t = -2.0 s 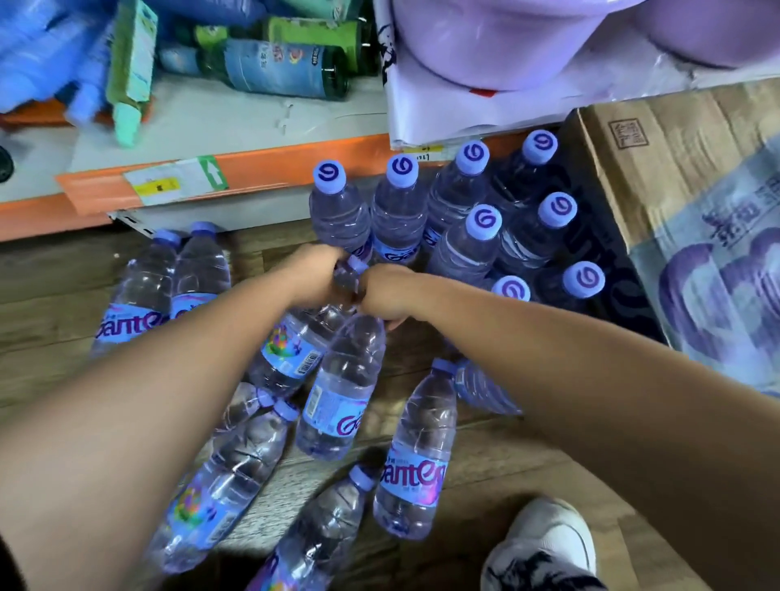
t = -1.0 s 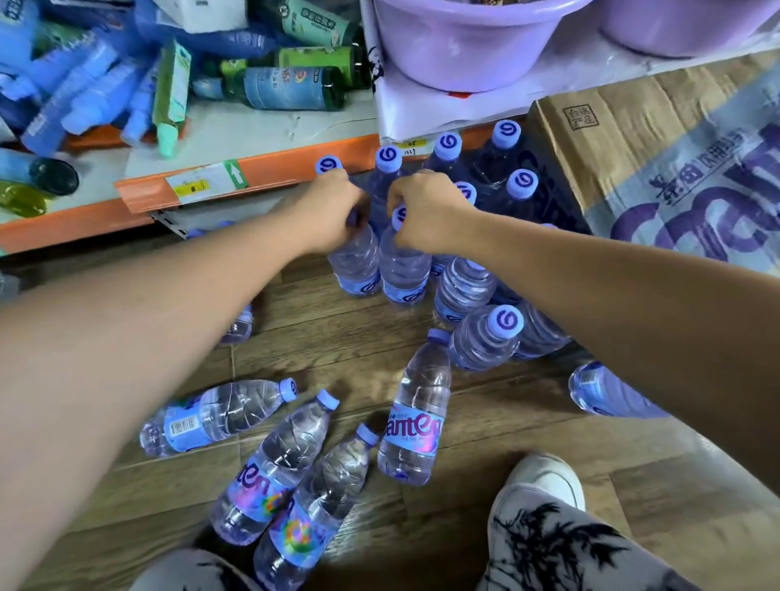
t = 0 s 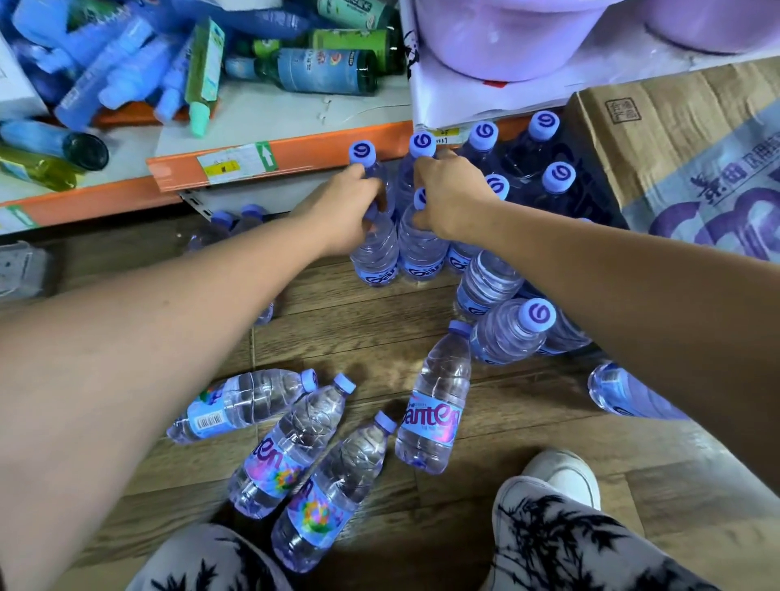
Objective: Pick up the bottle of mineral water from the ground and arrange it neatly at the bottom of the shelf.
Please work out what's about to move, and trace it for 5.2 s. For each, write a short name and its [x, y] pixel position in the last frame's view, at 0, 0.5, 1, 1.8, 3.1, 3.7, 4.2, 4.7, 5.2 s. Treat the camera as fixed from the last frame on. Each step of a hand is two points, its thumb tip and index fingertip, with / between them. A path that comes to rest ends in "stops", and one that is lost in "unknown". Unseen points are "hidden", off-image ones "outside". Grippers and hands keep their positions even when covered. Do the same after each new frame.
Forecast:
Ganten water bottle: [374, 247] [365, 232] stops
Ganten water bottle: [422, 244] [422, 224] stops
Ganten water bottle: [288, 448] [288, 448] [288, 448] [301, 427] [382, 301] [386, 304] [377, 291] stops
Ganten water bottle: [435, 400] [435, 400] [435, 400] [416, 405] [433, 292] [434, 293] [433, 294] [433, 275] [433, 275]
Ganten water bottle: [240, 402] [240, 402] [240, 402] [240, 402] [240, 402] [240, 402] [240, 402] [240, 402] [191, 372]
left hand: [369, 218]/[373, 204] [359, 241]/[323, 223] [352, 401]/[346, 382] [353, 376]/[343, 360] [393, 270]/[379, 240] [399, 269]/[380, 229] [367, 315]/[366, 228] [299, 368]/[297, 342] [294, 372]/[302, 361]
right hand: [416, 209]/[419, 173] [413, 218]/[439, 173] [420, 321]/[419, 312] [442, 348]/[419, 342] [438, 267]/[426, 252] [440, 265]/[431, 250] [401, 249]/[403, 222] [369, 356]/[364, 359] [350, 419]/[361, 413]

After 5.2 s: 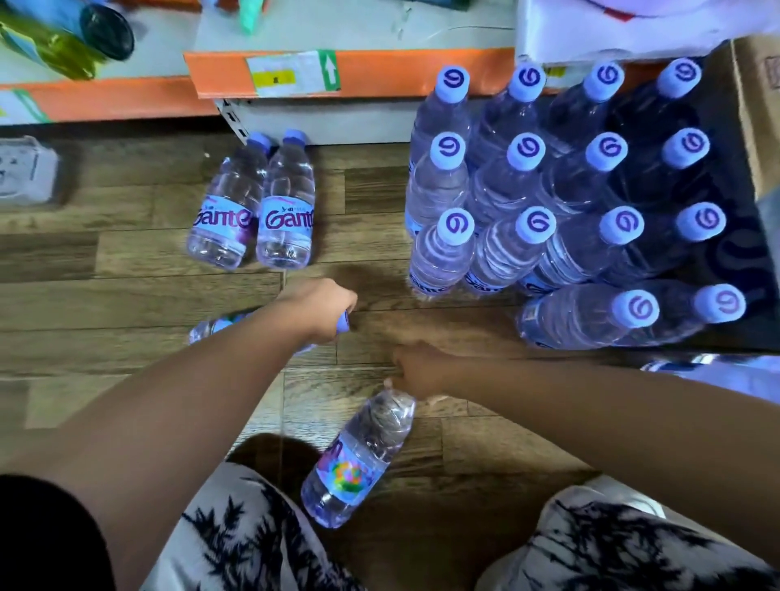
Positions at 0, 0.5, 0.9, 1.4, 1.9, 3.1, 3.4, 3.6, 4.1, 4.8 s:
Ganten water bottle: [256, 327] [289, 356] [417, 380] [480, 346] [460, 341] [457, 323] [447, 319] stops
Ganten water bottle: [360, 457] [396, 411] [501, 365] [536, 339] [531, 339] [520, 336] [519, 322] stops
Ganten water bottle: [229, 207] [229, 207] [229, 207] [229, 207] [229, 207] [229, 207] [229, 207] [229, 207] [229, 220] [228, 261]
Ganten water bottle: [286, 203] [286, 203] [286, 203] [286, 203] [286, 203] [286, 203] [286, 203] [286, 203] [287, 210] [305, 266]
left hand: [330, 326]/[338, 315] [347, 317]/[344, 296] [417, 336]/[401, 295] [473, 314]/[468, 276] [469, 328]/[451, 276] [461, 335]/[464, 273] [409, 325]/[430, 246] [320, 273]/[321, 210] [247, 186]/[238, 158] [280, 201]/[271, 192]
right hand: [385, 382]/[394, 376] [409, 335]/[422, 343] [504, 339]/[495, 318] [548, 313]/[530, 288] [531, 317]/[530, 289] [540, 326]/[497, 281] [480, 243]/[469, 206] [381, 214]/[372, 184] [285, 175]/[288, 148] [273, 194]/[290, 188]

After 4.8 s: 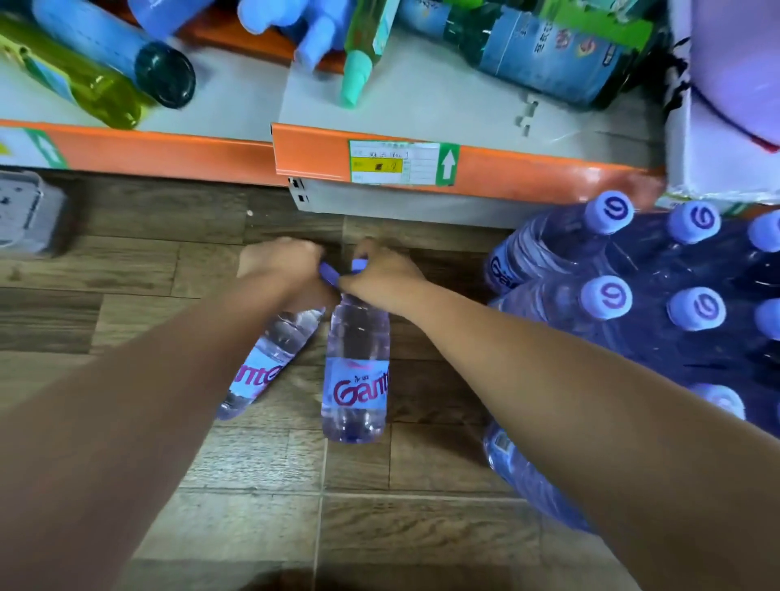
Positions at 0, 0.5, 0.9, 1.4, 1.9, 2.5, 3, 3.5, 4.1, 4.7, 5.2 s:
Ganten water bottle: [271, 353] [279, 363] [391, 321] [469, 325] [502, 336] [527, 338] stops
Ganten water bottle: [357, 359] [397, 358] [471, 304] [496, 256] [526, 232] [512, 235] stops
Ganten water bottle: [744, 526] [744, 526] [744, 526] [744, 526] [744, 526] [744, 526] [744, 526] [766, 528] outside outside outside
left hand: [345, 290]/[329, 273] [345, 310]/[328, 294] [402, 299]/[392, 265] [475, 289]/[477, 267] [533, 308]/[520, 276] [755, 505]/[702, 376] outside outside outside outside outside
right hand: [336, 280]/[352, 269] [387, 280]/[393, 275] [446, 266]/[466, 236] [499, 210]/[503, 193] [550, 215]/[539, 180] outside outside outside outside outside outside

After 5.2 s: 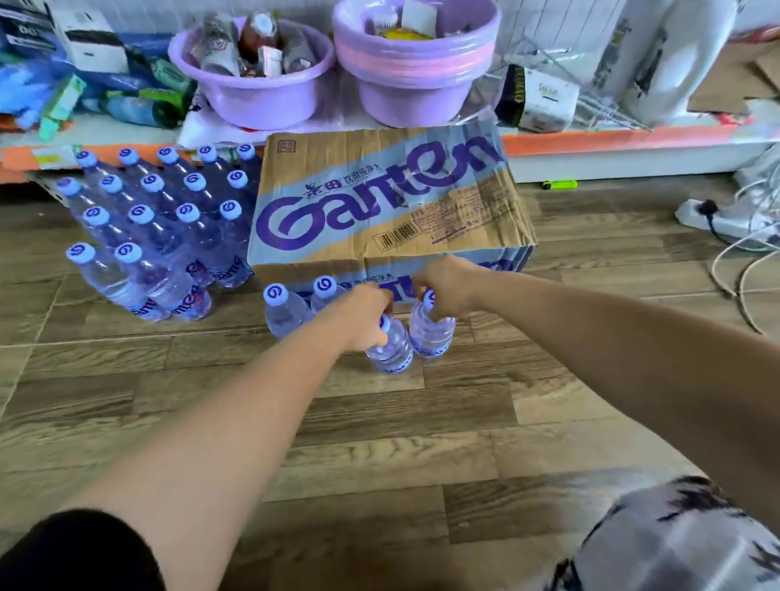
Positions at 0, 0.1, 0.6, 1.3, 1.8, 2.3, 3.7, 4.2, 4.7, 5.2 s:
Ganten water bottle: [116, 280] [116, 280] [116, 280] [116, 280] [121, 286] [115, 293] [495, 266] [468, 313] [462, 317] [412, 318]
Ganten water bottle: [166, 283] [166, 283] [166, 283] [166, 283] [161, 287] [157, 289] [550, 264] [506, 303] [505, 316] hidden
Ganten water bottle: [389, 345] [393, 330] [381, 312] [405, 307] stops
Ganten water bottle: [431, 327] [438, 321] [421, 310] [416, 301] stops
left hand: [377, 330]/[378, 317] [386, 318]/[385, 299] [381, 292]/[381, 281] [220, 241]/[222, 211] [92, 270]/[96, 231] [93, 265]/[93, 247] [524, 228]/[513, 202] [484, 295]/[477, 266] [490, 290]/[491, 256] [280, 220]/[273, 180]
right hand: [426, 312]/[418, 292] [434, 304]/[427, 285] [421, 286]/[420, 266] [275, 232]/[283, 203] [124, 264]/[122, 241] [123, 254]/[115, 239] [566, 220]/[558, 203] [519, 278]/[506, 262] [498, 278]/[502, 255] [334, 219]/[331, 193]

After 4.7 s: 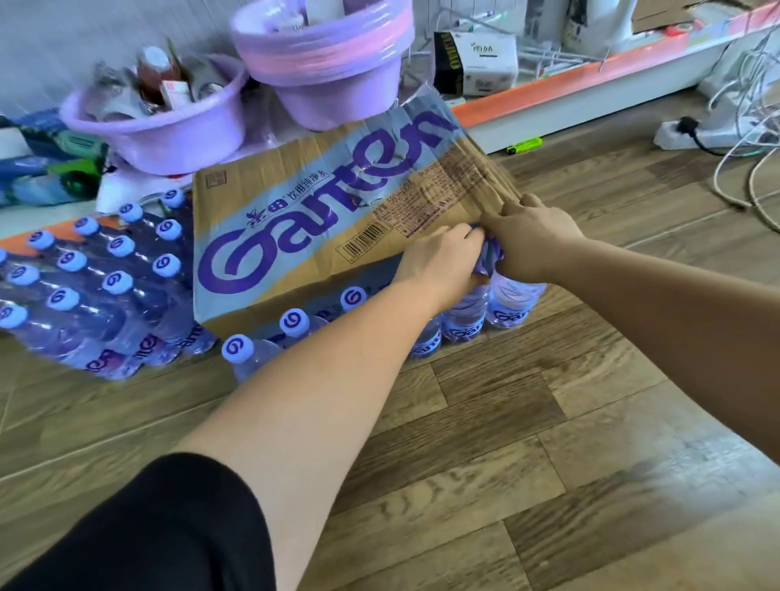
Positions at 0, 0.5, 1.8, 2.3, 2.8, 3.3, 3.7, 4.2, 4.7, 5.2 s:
Ganten water bottle: [464, 311] [413, 326] stops
Ganten water bottle: [149, 312] [149, 312] [127, 478] [245, 443] [287, 431] [293, 424] [287, 426] [294, 421] stops
Ganten water bottle: [180, 296] hidden [179, 460] [314, 420] [340, 399] [346, 395] [338, 400] stops
left hand: [488, 270]/[477, 232] [217, 258]/[198, 215] [90, 469]/[93, 443] [225, 443]/[215, 422] [276, 399]/[250, 402] [279, 396]/[258, 393] [259, 408]/[246, 402] [279, 410]/[263, 381] [17, 369]/outside [27, 337]/[35, 303]
right hand: [493, 255]/[489, 228] [281, 239]/[271, 212] [148, 436]/[157, 422] [271, 412]/[277, 384] [312, 384]/[326, 363] [310, 390]/[319, 359] [296, 391]/[303, 361] [255, 371]/[267, 345] [89, 353]/[80, 303] [73, 325]/[65, 299]

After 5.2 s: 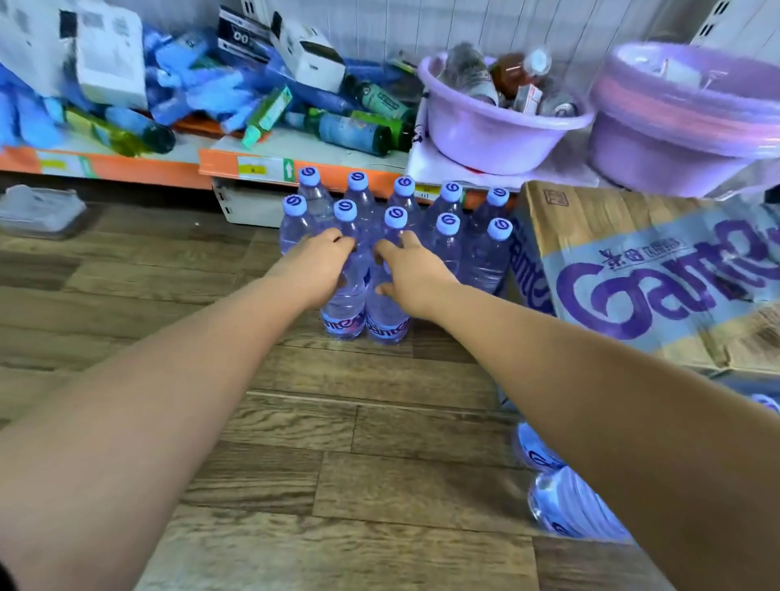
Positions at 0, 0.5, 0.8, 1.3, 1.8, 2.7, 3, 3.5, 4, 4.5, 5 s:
Ganten water bottle: [344, 299] [373, 312] [537, 259] outside outside [733, 518] stops
Ganten water bottle: [386, 305] [439, 327] [662, 271] outside outside outside outside stops
Ganten water bottle: [444, 246] [444, 246] [444, 246] [444, 246] [444, 246] [444, 246] [444, 246] [444, 246] [442, 282] [451, 298] outside
Ganten water bottle: [487, 256] [487, 256] [487, 256] [487, 256] [487, 256] [487, 256] [487, 256] [487, 256] [481, 285] [514, 321] outside
left hand: [335, 273]/[347, 242] [389, 257]/[379, 238] [574, 157]/[587, 137] outside outside outside [644, 301]/[594, 263] [441, 252]/[452, 199] [440, 258]/[445, 251] [483, 246]/[467, 226] outside
right hand: [383, 282]/[379, 251] [438, 260]/[429, 246] [692, 157]/[675, 131] outside outside outside [725, 330]/[718, 290] [502, 258]/[495, 214] [488, 261]/[488, 238] [521, 254]/[517, 236] outside

